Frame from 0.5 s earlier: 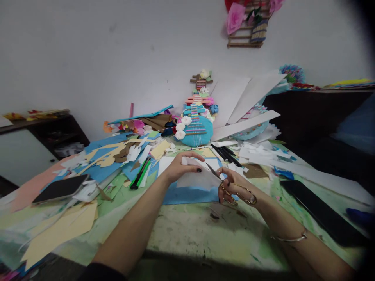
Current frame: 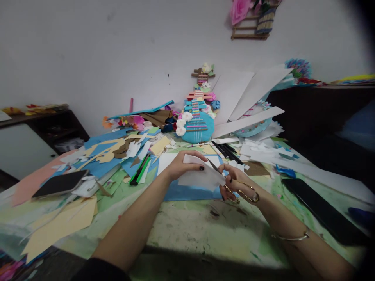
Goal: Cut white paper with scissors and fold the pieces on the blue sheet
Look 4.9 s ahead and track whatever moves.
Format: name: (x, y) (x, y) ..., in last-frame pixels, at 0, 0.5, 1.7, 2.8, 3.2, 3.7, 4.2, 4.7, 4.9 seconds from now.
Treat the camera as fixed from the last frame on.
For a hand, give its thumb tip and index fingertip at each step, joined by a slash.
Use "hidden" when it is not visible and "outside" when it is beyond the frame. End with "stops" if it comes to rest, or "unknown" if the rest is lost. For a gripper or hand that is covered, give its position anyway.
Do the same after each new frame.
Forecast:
left hand: (204, 168)/(205, 161) (203, 168)/(203, 165) (204, 170)/(203, 166) (201, 164)/(199, 165) (206, 170)/(205, 170) (207, 171)/(206, 171) (209, 173)/(212, 171) (208, 174)/(209, 174) (209, 174)/(209, 174)

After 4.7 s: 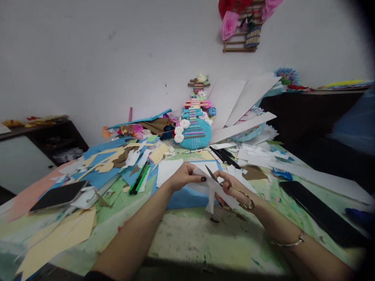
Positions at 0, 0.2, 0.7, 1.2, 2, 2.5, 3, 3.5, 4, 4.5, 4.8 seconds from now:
gold-handled scissors: (226, 190) (227, 190) (225, 192) (222, 192) (222, 186) (236, 164) (237, 170) (235, 175) (235, 173) (236, 165) (240, 169)
white paper sheet: (203, 184) (204, 185) (203, 185) (204, 188) (205, 189) (205, 181) (174, 172) (172, 171) (172, 172) (168, 173) (168, 173)
white paper sheet: hidden hidden hidden hidden hidden (205, 173) (205, 173) (205, 173) (205, 173) (208, 173) (202, 163)
left hand: (206, 180)/(207, 180) (207, 180)/(207, 180) (206, 178)/(206, 180) (209, 185)/(210, 184) (209, 185)/(210, 184) (200, 172)/(200, 167) (175, 165)/(174, 162) (176, 166)/(176, 161) (178, 166)/(182, 159) (203, 190)/(201, 181) (203, 154)/(199, 154)
right hand: (222, 183)/(214, 184) (223, 184)/(215, 184) (221, 187)/(218, 181) (222, 184)/(214, 183) (213, 193)/(218, 178) (235, 170)/(238, 163) (237, 174)/(239, 170) (234, 176)/(236, 173) (235, 175)/(237, 172) (233, 166)/(238, 165) (230, 164)/(228, 172)

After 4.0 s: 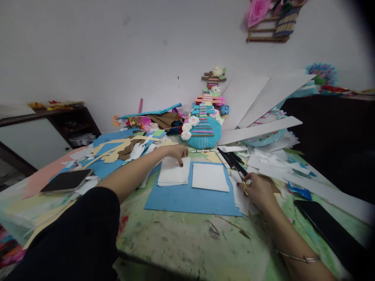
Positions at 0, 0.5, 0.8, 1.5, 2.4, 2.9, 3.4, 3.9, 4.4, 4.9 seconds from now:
gold-handled scissors: (243, 182) (246, 174) (251, 182) (234, 198) stops
white paper sheet: (175, 172) (169, 177) stops
white paper sheet: (210, 177) (212, 178) (208, 167) (204, 174) (205, 171) (205, 172) (206, 172) (206, 172) (205, 172) (203, 175)
left hand: (182, 166)/(187, 158) (205, 196)/(205, 186) (210, 159)/(206, 158) (209, 169)/(205, 165) (213, 173)/(209, 166) (214, 174)/(210, 167) (214, 173)/(210, 167) (214, 173)/(210, 166) (212, 173)/(208, 166) (194, 158)/(195, 156)
right hand: (242, 184)/(245, 181) (242, 175)/(248, 175) (241, 175)/(236, 182) (224, 195)/(222, 203) (221, 195)/(223, 207) (221, 196)/(224, 207) (222, 195)/(220, 204) (223, 194)/(218, 202) (223, 194)/(218, 201) (223, 198)/(216, 202)

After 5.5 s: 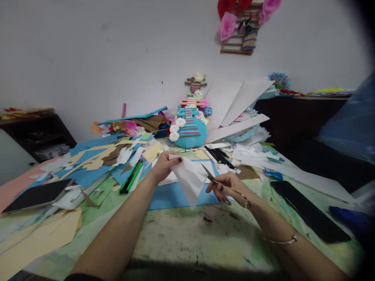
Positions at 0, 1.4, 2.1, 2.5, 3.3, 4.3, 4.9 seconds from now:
left hand: (182, 159)/(179, 160) (199, 172)/(199, 162) (197, 167)/(194, 160) (198, 171)/(196, 161) (197, 171)/(197, 161) (191, 168)/(190, 166) (194, 171)/(195, 169)
right hand: (216, 186)/(208, 194) (216, 190)/(207, 195) (216, 188)/(205, 193) (218, 187)/(209, 189) (214, 188)/(212, 188) (218, 187)/(212, 191) (218, 190)/(212, 182)

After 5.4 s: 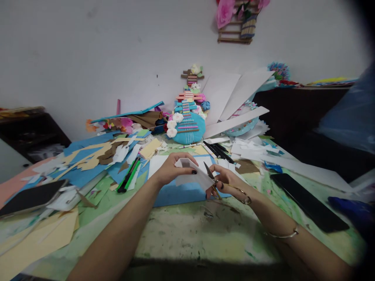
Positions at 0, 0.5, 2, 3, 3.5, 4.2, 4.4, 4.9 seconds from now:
white paper sheet: (194, 176) (194, 177) (193, 180) (192, 179) (195, 184) (195, 181) stops
left hand: (197, 172)/(195, 166) (197, 171)/(195, 165) (194, 171)/(195, 168) (188, 163)/(190, 161) (196, 172)/(200, 167) (189, 163)/(193, 168) (193, 167)/(195, 168) (191, 170)/(196, 168)
right hand: (218, 186)/(211, 178) (216, 186)/(212, 176) (210, 186)/(209, 175) (213, 183)/(205, 176) (211, 183)/(203, 174) (215, 185)/(204, 169) stops

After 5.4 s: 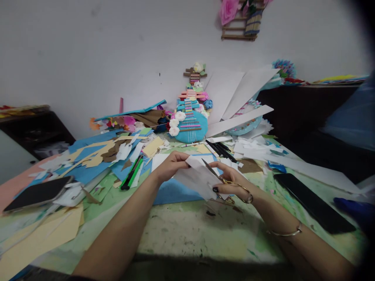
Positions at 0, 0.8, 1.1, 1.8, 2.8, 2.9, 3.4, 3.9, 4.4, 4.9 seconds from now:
gold-handled scissors: (224, 183) (223, 184) (224, 184) (222, 185) (222, 187) (223, 187) (220, 187) (217, 186) (218, 184) (232, 160)
white paper sheet: (198, 178) (197, 180) (199, 180) (201, 183) (202, 185) (202, 185) (202, 185) (202, 186) (202, 187) (199, 179)
left hand: (192, 168)/(198, 166) (192, 166)/(199, 166) (196, 166)/(199, 167) (202, 173)/(204, 174) (200, 175)/(204, 175) (201, 176)/(204, 175) (200, 176)/(203, 175) (201, 181)/(204, 179) (202, 182)/(204, 180) (195, 168)/(197, 163)
right hand: (214, 190)/(208, 169) (216, 194)/(206, 173) (216, 189)/(206, 173) (217, 188)/(204, 175) (222, 192)/(206, 177) (222, 191)/(206, 177) (218, 194)/(208, 176) (218, 190)/(206, 178) (208, 191)/(208, 176) (223, 165)/(225, 157)

